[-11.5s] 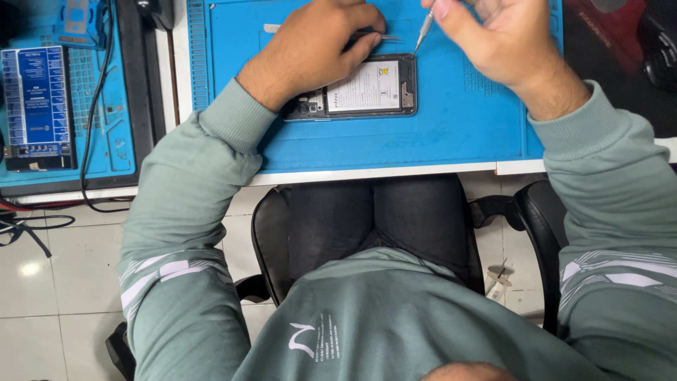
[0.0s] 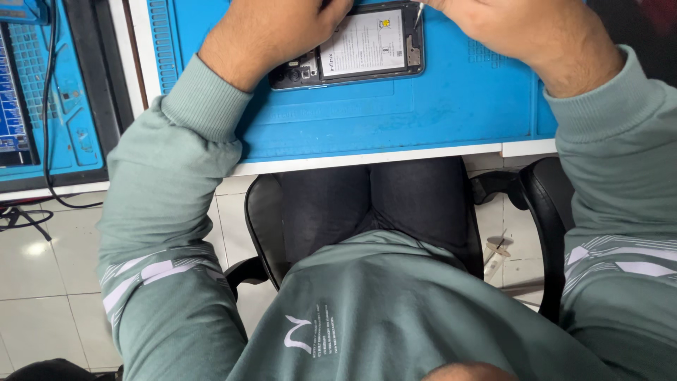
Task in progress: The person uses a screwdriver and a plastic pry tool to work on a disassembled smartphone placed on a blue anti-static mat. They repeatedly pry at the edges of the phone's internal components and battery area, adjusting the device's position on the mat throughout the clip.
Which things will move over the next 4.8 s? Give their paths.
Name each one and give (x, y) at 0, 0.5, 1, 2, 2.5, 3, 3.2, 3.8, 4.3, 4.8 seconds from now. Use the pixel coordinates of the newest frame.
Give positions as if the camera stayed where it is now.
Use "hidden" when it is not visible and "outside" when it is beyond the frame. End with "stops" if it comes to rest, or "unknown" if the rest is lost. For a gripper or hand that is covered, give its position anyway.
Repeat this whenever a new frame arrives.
metal tweezers: hidden hidden outside outside outside (330, 5) (332, 5) outside outside outside

